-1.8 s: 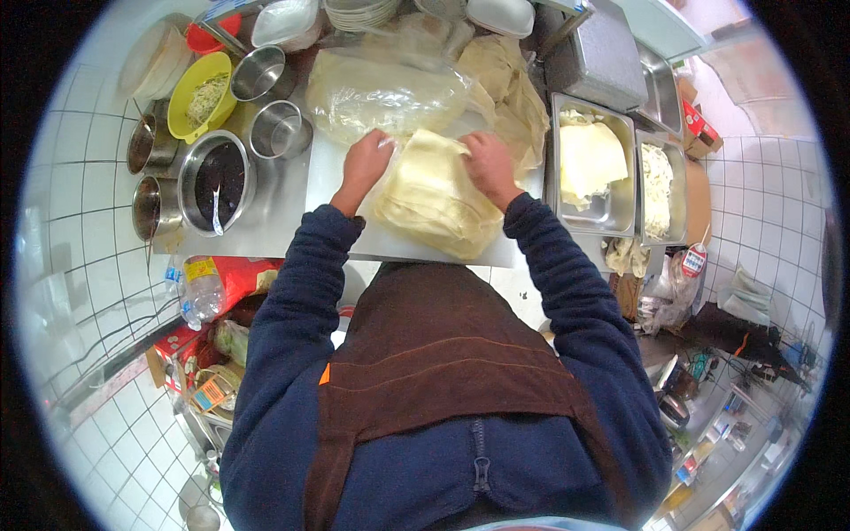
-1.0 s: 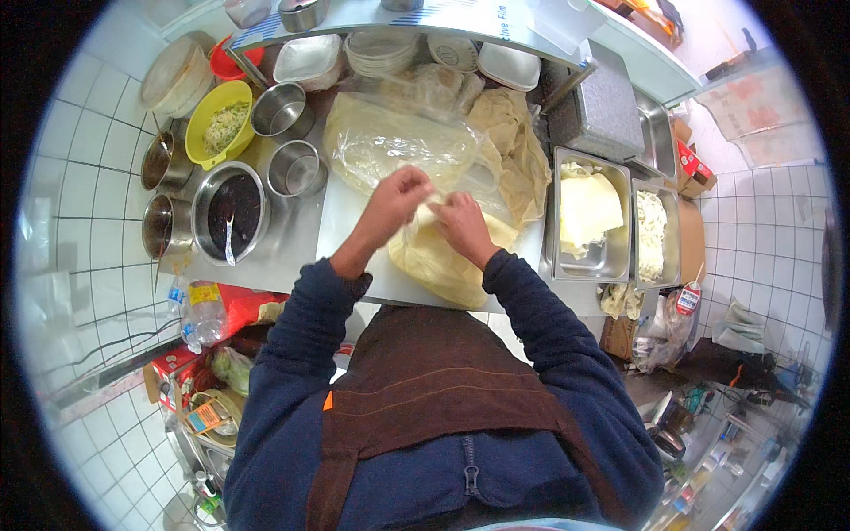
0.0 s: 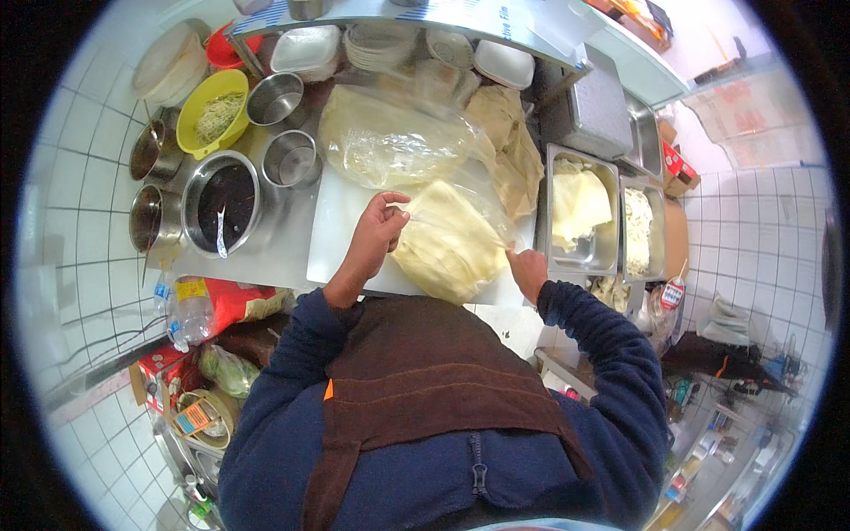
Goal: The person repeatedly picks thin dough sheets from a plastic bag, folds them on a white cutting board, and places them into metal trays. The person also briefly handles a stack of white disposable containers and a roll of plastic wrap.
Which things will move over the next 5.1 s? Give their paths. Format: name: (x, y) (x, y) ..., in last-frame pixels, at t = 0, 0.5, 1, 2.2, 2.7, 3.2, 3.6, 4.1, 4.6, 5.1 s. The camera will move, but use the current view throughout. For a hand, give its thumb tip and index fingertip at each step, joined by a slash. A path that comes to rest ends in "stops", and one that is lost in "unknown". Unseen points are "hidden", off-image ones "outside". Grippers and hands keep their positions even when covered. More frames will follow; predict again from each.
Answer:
clear bag of folded dough sheets: (450, 243) (454, 247) (447, 248) (469, 253) (465, 256) (451, 251) (466, 251) stops
left hand: (407, 215)/(407, 201) (427, 217)/(430, 201) (378, 243)/(381, 229) (375, 218)/(393, 179) (404, 289)/(416, 267) (395, 286)/(396, 278) (437, 264)/(436, 263) (458, 262)/(455, 277) (456, 260)/(451, 251) (449, 252)/(443, 265)
right hand: (517, 262)/(512, 248) (515, 288)/(513, 280) (491, 337)/(492, 327) (517, 346)/(524, 343) (556, 297)/(544, 290) (462, 321)/(459, 302) (477, 281)/(464, 268) (456, 259)/(455, 250) (453, 268)/(450, 263) (466, 258)/(467, 259)

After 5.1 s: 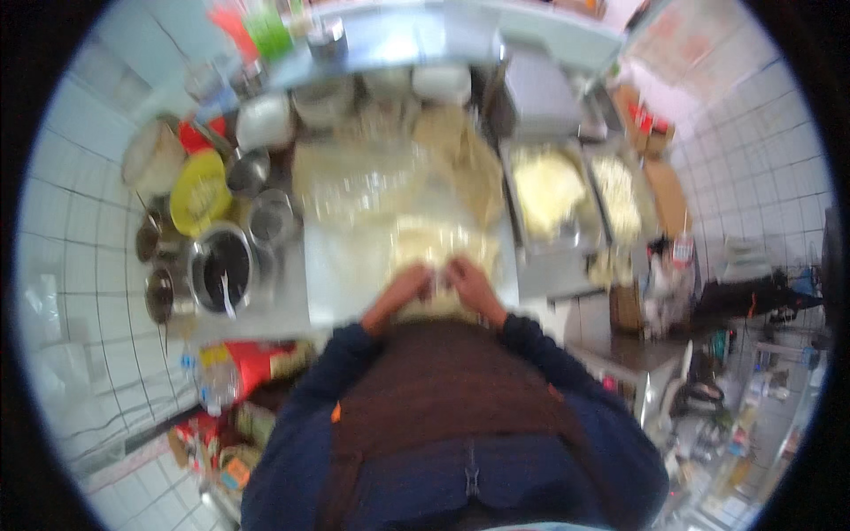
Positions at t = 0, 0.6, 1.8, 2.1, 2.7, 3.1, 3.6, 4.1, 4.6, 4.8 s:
left hand: (431, 269)/(429, 283) (431, 270)/(428, 266) (388, 263)/(385, 259) (401, 255)/(400, 256) (392, 251)/(399, 265) (423, 262)/(428, 267) (435, 278)/(445, 257) (439, 277)/(435, 280) (438, 279)/(435, 276) (436, 277)/(435, 273)
right hand: (446, 270)/(449, 271) (444, 282)/(444, 278) (477, 302)/(479, 293) (460, 286)/(454, 287) (459, 291)/(455, 306) (435, 284)/(434, 280) (439, 271)/(437, 275) (444, 280)/(446, 270) stops

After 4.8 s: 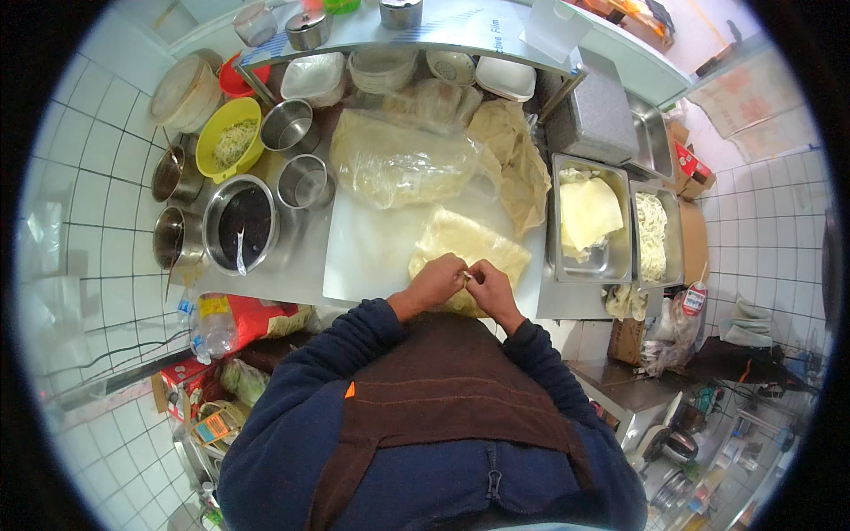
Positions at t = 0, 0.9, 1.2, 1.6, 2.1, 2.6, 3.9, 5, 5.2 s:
small patterned round dish: (452, 65) (452, 65) (452, 65) (452, 65) (442, 69) (387, 66) (376, 63) stops
left hand: (462, 276)/(461, 271) (457, 275)/(458, 282) (440, 272)/(447, 270) (416, 255)/(420, 235) (366, 198)/(367, 186) (369, 59)/(358, 71) (384, 98)/(382, 92) (308, 148)/(304, 137) (314, 155)/(308, 150)
right hand: (467, 280)/(473, 275) (459, 281)/(469, 279) (464, 290)/(472, 286) (477, 159)/(480, 153) (439, 79)/(445, 74) (463, 76)/(469, 74) (531, 87)/(532, 90) (534, 90)/(533, 91) (539, 88)/(536, 91)

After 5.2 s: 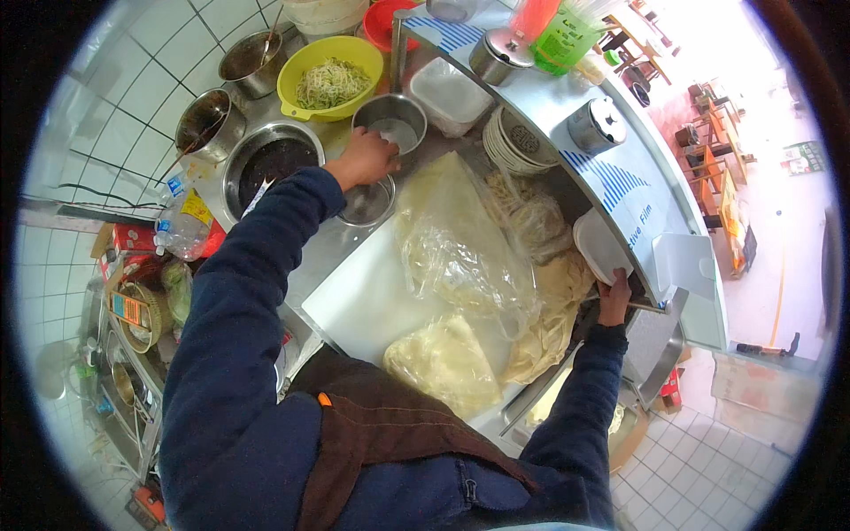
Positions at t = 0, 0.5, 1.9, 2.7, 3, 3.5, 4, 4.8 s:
stack of white rectangular dishes: (602, 247) (582, 272) (435, 124) (426, 123) (418, 125) (418, 125) (418, 125) (405, 154)
plastic-wrapped stack of white containers: (450, 94) (450, 94) (458, 100) (454, 109) (455, 111) (448, 113) (450, 112) (422, 112)
wide empty steel bowl: (390, 123) (367, 181) stops
left hand: (393, 165)/(392, 154) (408, 153)/(401, 142) (455, 106)/(464, 85) (434, 119)/(444, 98) (432, 118)/(445, 99) (449, 84)/(452, 71) (449, 76)/(449, 67) (404, 126)/(402, 135)
right hand: (620, 269)/(615, 266) (599, 306)/(593, 302) (464, 158)/(463, 156) (453, 149)/(447, 150) (467, 133)/(462, 141) (456, 135)/(465, 125) (480, 127)/(481, 129) (448, 137)/(443, 137)

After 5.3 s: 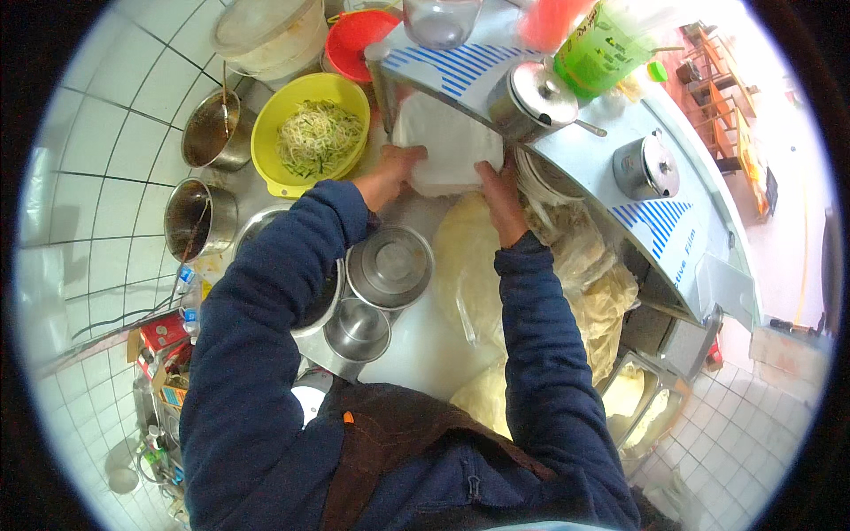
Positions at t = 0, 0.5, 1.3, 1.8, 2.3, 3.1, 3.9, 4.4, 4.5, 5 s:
clear bag of folded dough sheets: (485, 397) (485, 397) (485, 397) (485, 397) (485, 397) (485, 397) (485, 397) (491, 386) (491, 387) (503, 387)
stack of white rectangular dishes: (445, 182) (437, 145) (455, 142) stops
plastic-wrapped stack of white containers: (446, 139) (445, 127) (468, 127) stops
crumpled beige cloth: (604, 312) (604, 312) (591, 311) (489, 351) (424, 340) (438, 353) (569, 264) stops
white digital kitchen scale: hidden hidden hidden (603, 329) (603, 329) (596, 298) stops
left hand: (425, 150)/(425, 152) (406, 114)/(413, 108) (446, 369)/(453, 346) (460, 390)/(473, 360) (437, 374)/(442, 346) (447, 367)/(449, 345) (460, 323)/(460, 300) (462, 372)/(454, 356) (467, 375)/(463, 360) (480, 351)/(479, 338)
right hand: (479, 162)/(491, 141) (473, 139)/(501, 130) (600, 295)/(615, 287) (491, 415)/(505, 401) (577, 338)/(576, 329) (599, 306)/(597, 300) (570, 426)/(580, 416) (516, 386)/(528, 370) (515, 386)/(522, 371) (525, 390)/(534, 379)

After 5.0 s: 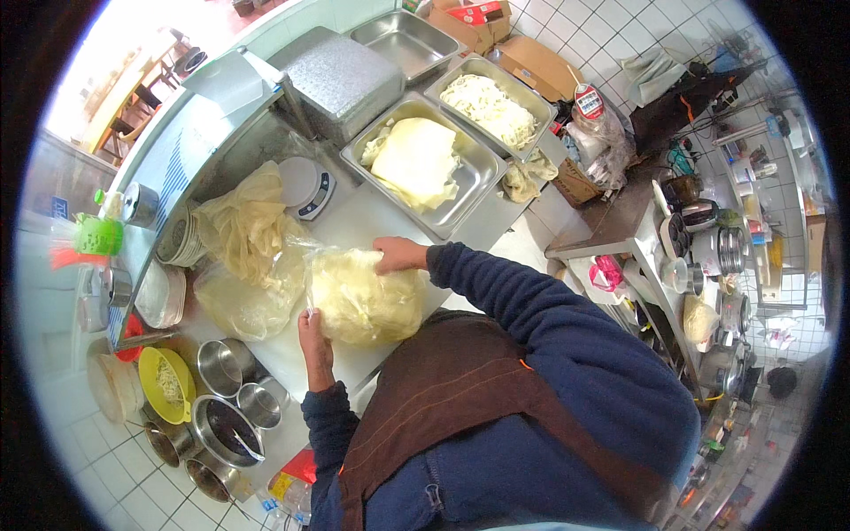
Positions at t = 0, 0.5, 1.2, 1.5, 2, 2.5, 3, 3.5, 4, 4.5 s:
clear bag of folded dough sheets: (365, 295) (361, 293) (361, 293) (361, 293) (361, 293) (361, 293) (365, 294) (382, 215) (333, 67) (329, 103)
gray foam box lid: (336, 76) (336, 76) (328, 71) (341, 48) (493, 99) stops
left hand: (318, 312)/(316, 307) (335, 344)/(324, 341) (366, 354)/(357, 359) (359, 343)/(351, 352) (352, 333)/(359, 332) (347, 317)/(357, 322) (360, 307)/(349, 307) (374, 234)/(339, 245) (328, 54)/(298, 74) (354, 162)/(332, 150)
right hand: (376, 272)/(376, 256) (402, 94)/(415, 88) (378, 66)/(385, 73) (409, 37)/(404, 42) (559, 117)/(552, 116) (395, 232)/(379, 215) (366, 280)/(362, 281) (401, 189)/(385, 192) (340, 50)/(336, 52) (346, 119)/(336, 116)

